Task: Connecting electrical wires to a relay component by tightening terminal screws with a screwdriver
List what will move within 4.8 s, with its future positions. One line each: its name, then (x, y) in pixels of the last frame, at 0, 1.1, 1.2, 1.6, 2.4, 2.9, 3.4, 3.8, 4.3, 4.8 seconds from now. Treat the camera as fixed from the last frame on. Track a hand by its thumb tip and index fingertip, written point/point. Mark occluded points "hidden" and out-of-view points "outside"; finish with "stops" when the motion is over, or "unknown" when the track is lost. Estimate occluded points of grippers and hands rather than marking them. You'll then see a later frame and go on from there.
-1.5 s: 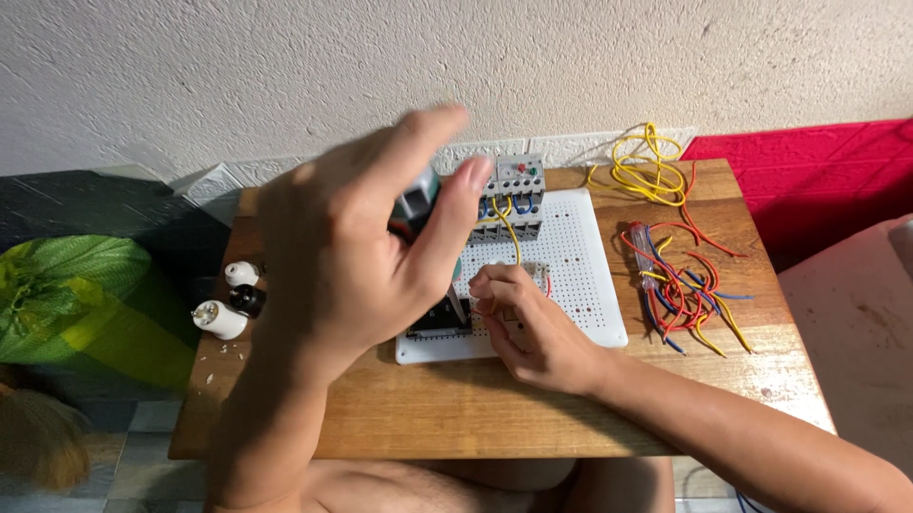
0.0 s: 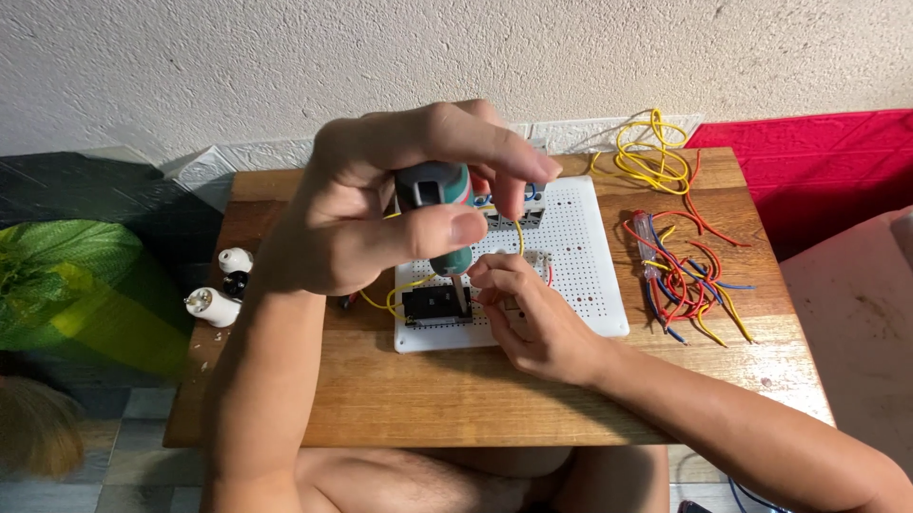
green and grey screwdriver: (442, 217) (448, 203) (459, 213) (423, 194) (432, 200) (437, 205) (440, 232) (441, 209) (396, 215) (447, 248)
left hand: (482, 221)/(538, 176) (501, 160)/(542, 62) (511, 214)/(574, 123) (480, 120)/(465, 88) (511, 148)/(506, 140) (513, 144)/(434, 192) (479, 253)/(493, 230) (480, 155)/(458, 176) (437, 123)/(379, 163) (506, 267)/(566, 224)

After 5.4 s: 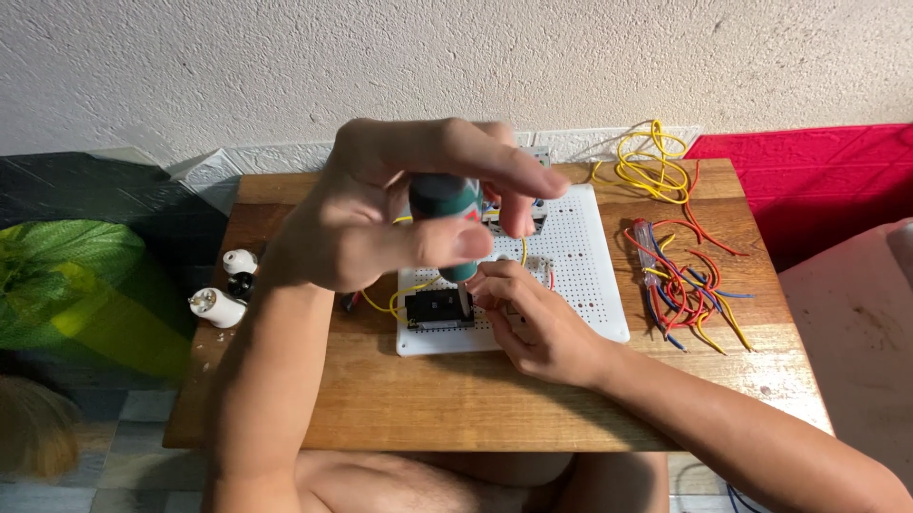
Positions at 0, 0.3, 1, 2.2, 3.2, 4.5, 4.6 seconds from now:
green and grey screwdriver: (449, 225) (445, 200) hidden (450, 188) (447, 193) (438, 210) (428, 182)
left hand: (489, 236)/(549, 190) (526, 134)/(474, 105) (495, 126)/(503, 38) (519, 122)/(495, 97) (490, 159)/(493, 108) (480, 226)/(525, 148) (511, 159)/(490, 130)

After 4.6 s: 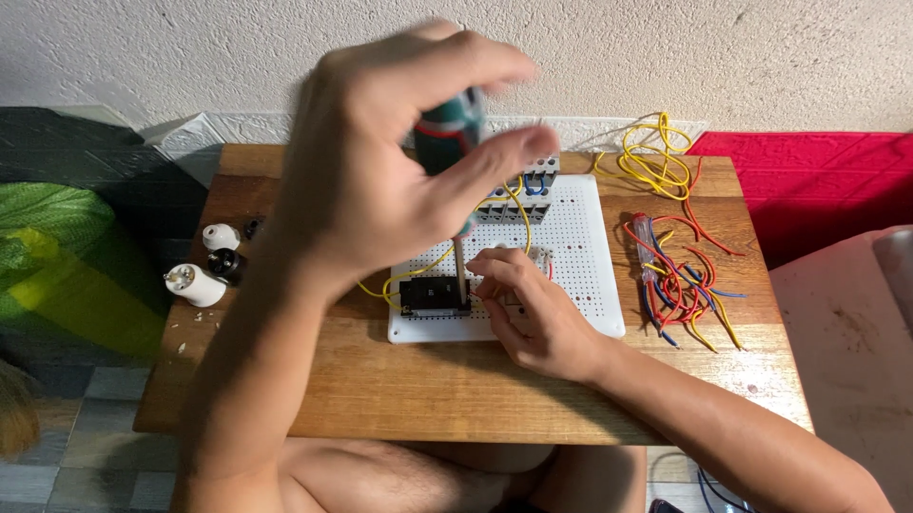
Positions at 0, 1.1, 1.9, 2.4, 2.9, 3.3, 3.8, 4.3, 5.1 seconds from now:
green and grey screwdriver: (451, 160) (487, 237) (461, 174) (491, 177) (487, 177) (461, 169) stops
left hand: (549, 139)/(525, 104) (515, 290)/(592, 246) (540, 141)/(547, 49) (544, 163)/(551, 20) (543, 144)/(558, 40) (558, 125)/(506, 75) (543, 112)/(488, 102) (546, 117)/(486, 101) (514, 112)/(481, 100)
right hand: (495, 300)/(472, 269) (490, 300)/(477, 280) (497, 299)/(473, 272) (498, 301)/(475, 273) (500, 305)/(472, 270) (499, 302)/(474, 277) (502, 302)/(493, 290) (492, 315)/(493, 314) (487, 307)/(484, 298)

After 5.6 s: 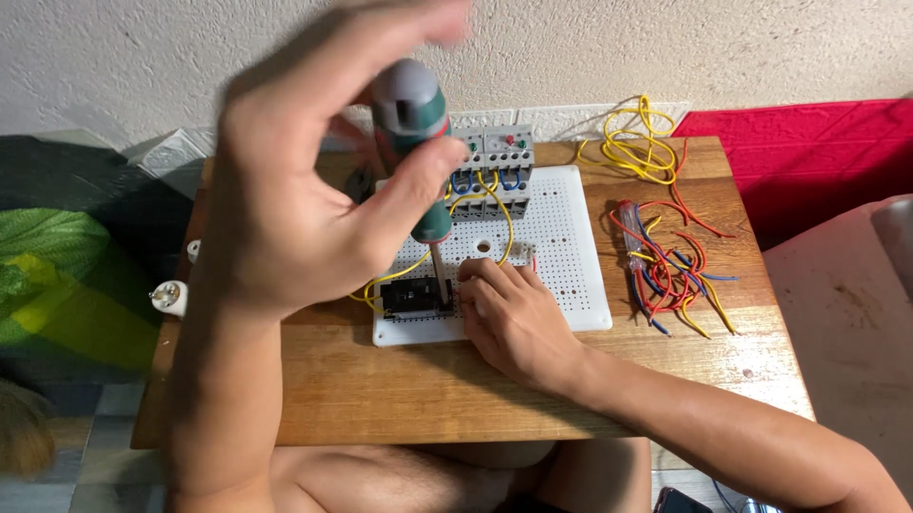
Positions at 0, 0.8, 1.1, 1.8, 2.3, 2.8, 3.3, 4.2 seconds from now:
green and grey screwdriver: (419, 164) (398, 164) (396, 164) (396, 164) (392, 168) (393, 200) (393, 198) (394, 189)
left hand: (453, 135)/(463, 40) (465, 105)/(445, 45) (463, 102)/(444, 54) (462, 106)/(442, 54) (461, 110)/(436, 59) (438, 183)/(473, 135) (439, 153)/(417, 147) (444, 144)/(408, 141)
right hand: (466, 306)/(465, 299) (464, 303)/(463, 302) (467, 309)/(465, 310) (471, 301)/(473, 297) (465, 303)/(467, 308) (466, 305)/(469, 315) (465, 303)/(471, 314) (464, 313)/(462, 323)

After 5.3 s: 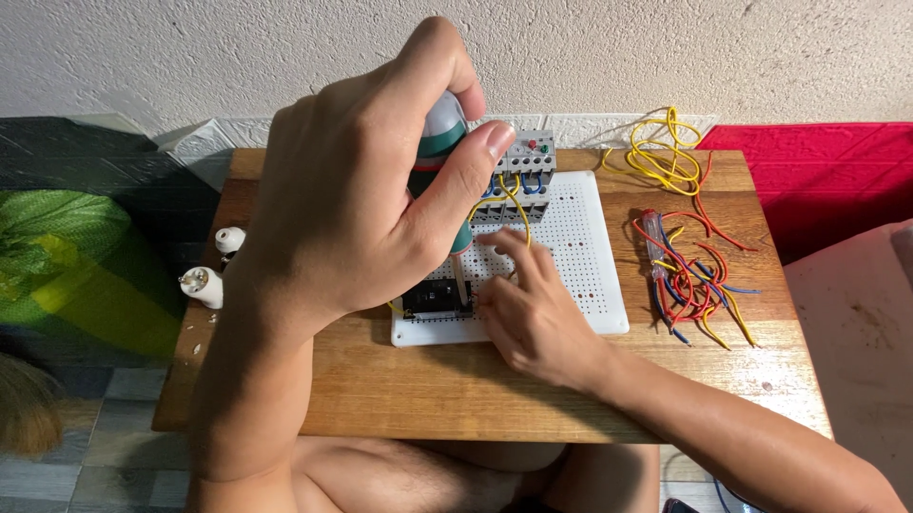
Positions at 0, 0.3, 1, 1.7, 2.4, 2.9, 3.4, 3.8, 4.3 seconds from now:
green and grey screwdriver: (442, 175) (443, 175) (443, 173) (444, 175) (432, 190) (455, 195) (447, 199) (474, 189) (455, 183)
left hand: (506, 127)/(461, 121) (506, 129)/(460, 119) (505, 131)/(458, 121) (505, 130)/(464, 125) (508, 117)/(488, 41) (555, 164)/(492, 81) (537, 158)/(482, 118) (524, 211)/(505, 123) (513, 136)/(498, 129)

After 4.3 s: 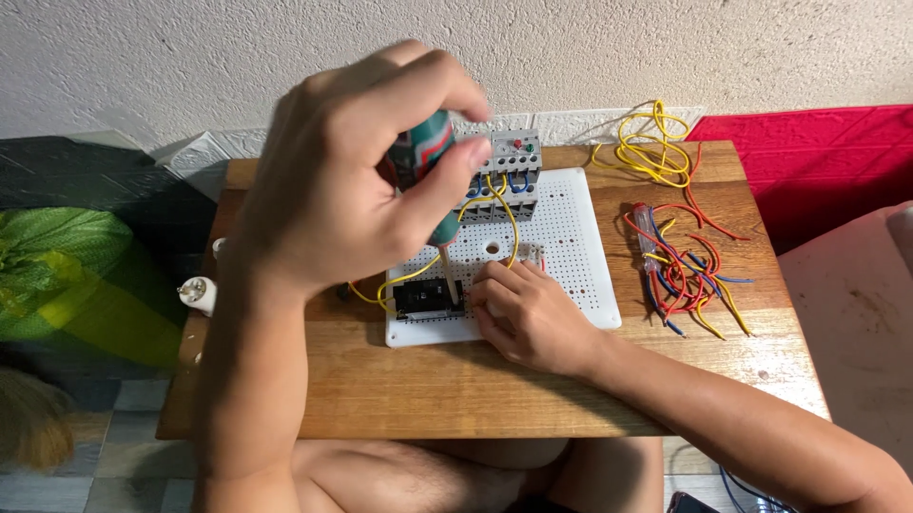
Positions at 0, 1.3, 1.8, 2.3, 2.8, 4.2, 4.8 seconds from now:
green and grey screwdriver: (428, 185) (403, 180) (420, 189) (425, 178) (440, 190) (412, 199) (411, 202)
left hand: (482, 138)/(467, 131) (460, 110)/(415, 85) (476, 160)/(495, 103) (510, 132)/outside (490, 140)/(507, 60) (515, 230)/(415, 126) (470, 173)/(456, 144)
right hand: (475, 306)/(476, 308) (477, 307)/(479, 308) (476, 306)/(476, 305) (478, 305)/(477, 307) (475, 307)/(477, 307) (462, 327)/(476, 296) (454, 314)/(455, 280)

